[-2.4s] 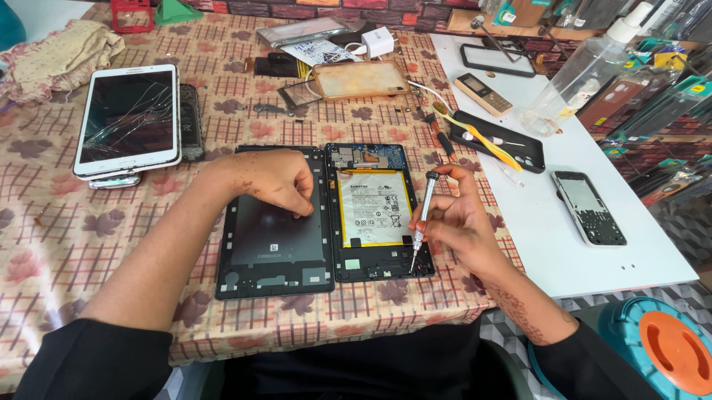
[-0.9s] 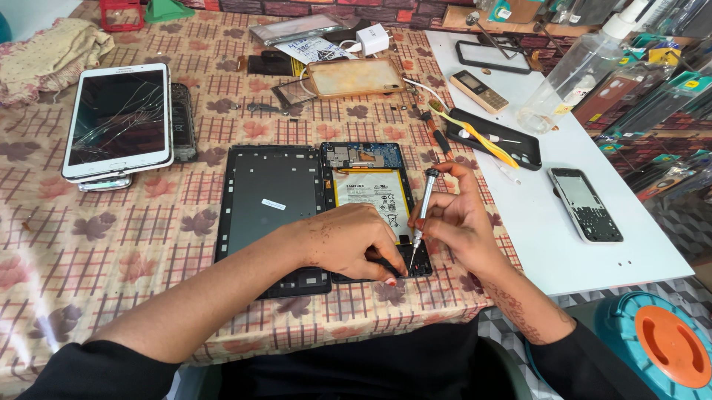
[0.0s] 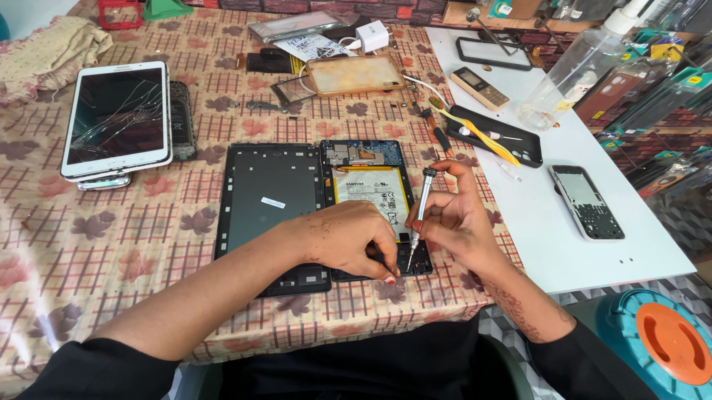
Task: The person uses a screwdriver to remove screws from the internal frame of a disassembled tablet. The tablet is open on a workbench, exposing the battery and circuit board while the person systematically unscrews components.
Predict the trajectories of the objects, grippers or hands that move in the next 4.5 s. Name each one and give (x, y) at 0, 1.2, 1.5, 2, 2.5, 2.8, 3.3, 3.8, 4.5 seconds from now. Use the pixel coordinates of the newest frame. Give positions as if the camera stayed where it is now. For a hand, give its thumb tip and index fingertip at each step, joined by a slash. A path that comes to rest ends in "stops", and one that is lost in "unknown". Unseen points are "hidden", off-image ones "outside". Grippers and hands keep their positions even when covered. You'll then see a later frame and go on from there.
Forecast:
silver precision screwdriver with black cap: (421, 214) (425, 216) (428, 228) (431, 229) (429, 226) (431, 228) (427, 226) stops
right hand: (418, 224)/(436, 167) (419, 230)/(441, 170) (422, 244)/(449, 194) (427, 238)/(448, 193) (430, 229)/(449, 177) (428, 236)/(444, 189) (430, 227)/(442, 189) (434, 221)/(450, 181) (432, 224)/(446, 183)

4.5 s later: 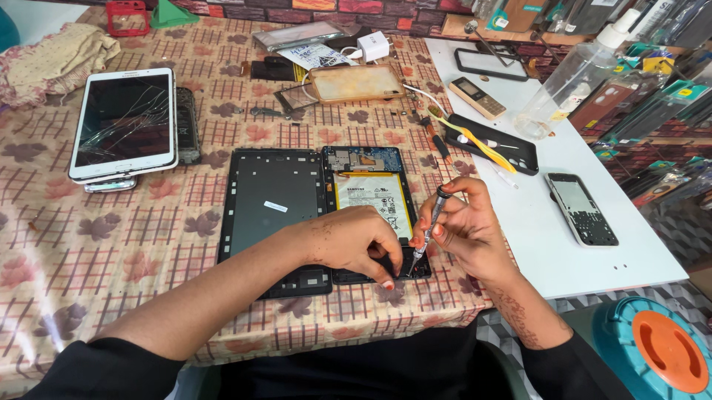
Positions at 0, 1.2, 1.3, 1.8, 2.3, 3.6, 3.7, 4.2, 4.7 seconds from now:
silver precision screwdriver with black cap: (429, 227) (425, 223) (425, 221) (440, 216) (429, 227) stops
right hand: (431, 229)/(445, 190) (429, 221)/(435, 176) (428, 221)/(434, 176) (443, 214)/(462, 168) (430, 229)/(451, 187) stops

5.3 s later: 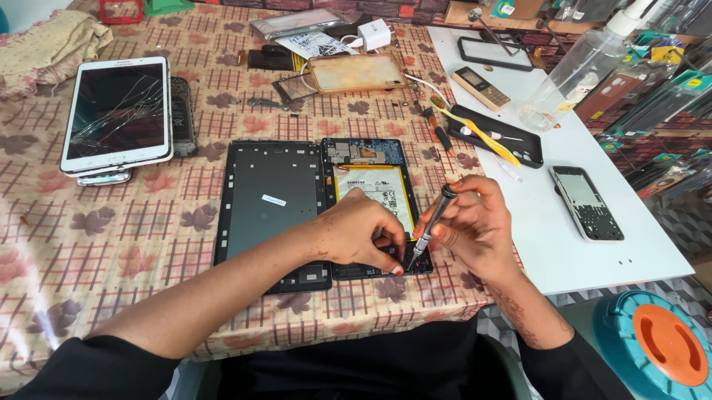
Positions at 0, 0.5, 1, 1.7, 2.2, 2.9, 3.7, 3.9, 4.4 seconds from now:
silver precision screwdriver with black cap: (431, 226) (429, 230) (433, 231) (438, 240) stops
left hand: (397, 279)/(393, 262) (398, 276)/(393, 261) (400, 272)/(396, 257) (404, 275)/(395, 253) (403, 275)/(396, 255) (404, 274)/(401, 252) (410, 271)/(408, 252) (414, 272)/(414, 254) (405, 272)/(401, 255)
right hand: (435, 228)/(454, 186) (443, 245)/(449, 200) (432, 249)/(458, 199) (427, 257)/(463, 212) (417, 272)/(463, 216) (429, 260)/(463, 212) (434, 252)/(464, 209) (427, 272)/(468, 213) (428, 270)/(469, 219)

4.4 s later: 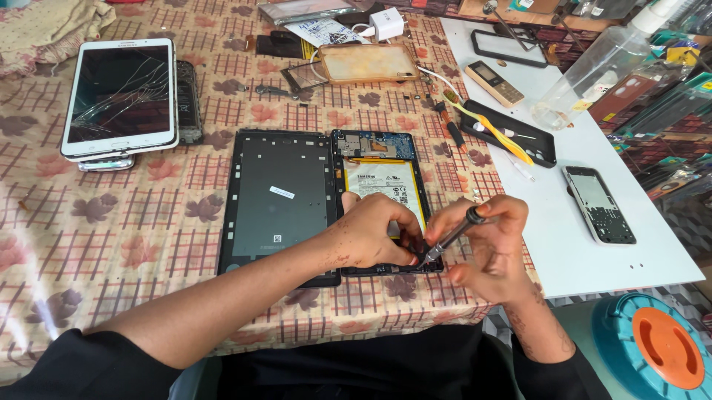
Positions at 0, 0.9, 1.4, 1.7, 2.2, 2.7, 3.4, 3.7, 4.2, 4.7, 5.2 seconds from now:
silver precision screwdriver with black cap: (449, 237) (451, 232) (446, 230) (445, 228) (446, 230) (448, 227) (448, 228) (444, 225) (451, 231) (469, 215) (461, 205)
left hand: (411, 267)/(408, 250) (414, 267)/(412, 250) (386, 218)/(387, 206) (319, 169)/(319, 154) (312, 215)/(320, 201) (315, 174)/(318, 157) (315, 218)/(326, 204) (317, 220)/(325, 208) (315, 213)/(324, 211) (372, 205)/(377, 205) (387, 228)/(393, 222)
right hand: (437, 267)/(482, 217) (422, 261)/(478, 196) (427, 252)/(473, 198) (438, 239)/(466, 197) (430, 248)/(470, 202) (427, 246)/(480, 197) (426, 250)/(477, 197) (438, 250)/(470, 188) (433, 250)/(484, 203) (471, 216)/(526, 181) (461, 207)/(506, 178)

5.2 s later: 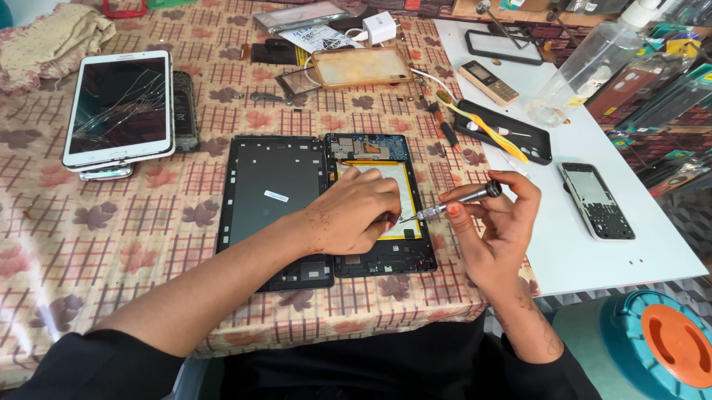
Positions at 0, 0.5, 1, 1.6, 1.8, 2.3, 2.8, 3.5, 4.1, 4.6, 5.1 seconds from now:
silver precision screwdriver with black cap: (451, 204) (433, 210) (431, 215) (439, 224) (440, 231) (435, 235) (433, 236) (435, 234) (418, 237) (396, 222) (413, 225)
left hand: (381, 229)/(386, 224) (375, 221)/(378, 213) (377, 219)/(379, 210) (379, 220)/(378, 208) (380, 221)/(378, 208) (379, 221)/(379, 208) (379, 220)/(378, 208) (379, 220)/(378, 207) (379, 220)/(380, 207) (375, 214)/(378, 201) (324, 203)/(324, 194)
right hand: (451, 207)/(494, 176) (433, 214)/(473, 194) (432, 220)/(470, 198) (441, 228)/(481, 209) (441, 234)/(476, 212) (438, 236)/(466, 214) (438, 237)/(466, 214) (438, 237)/(471, 210) (420, 248)/(441, 219) (396, 242)/(404, 192) (407, 240)/(431, 190)

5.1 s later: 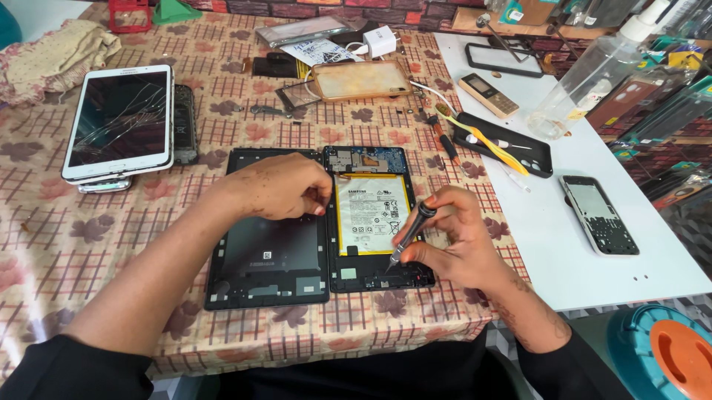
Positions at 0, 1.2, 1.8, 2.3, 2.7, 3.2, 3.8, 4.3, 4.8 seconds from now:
left hand: (320, 214)/(320, 205) (303, 213)/(304, 214) (306, 210)/(312, 209) (300, 212)/(305, 213) (299, 218)/(303, 217) (294, 220)/(295, 214) (298, 225)/(300, 214) (301, 218)/(307, 216) (313, 217)/(313, 216)
right hand: (402, 251)/(425, 202) (402, 239)/(425, 193) (404, 243)/(423, 197) (410, 240)/(444, 199) (407, 235)/(434, 196) (406, 244)/(441, 205) (400, 274)/(439, 212) (399, 267)/(437, 213) (402, 249)/(428, 208)

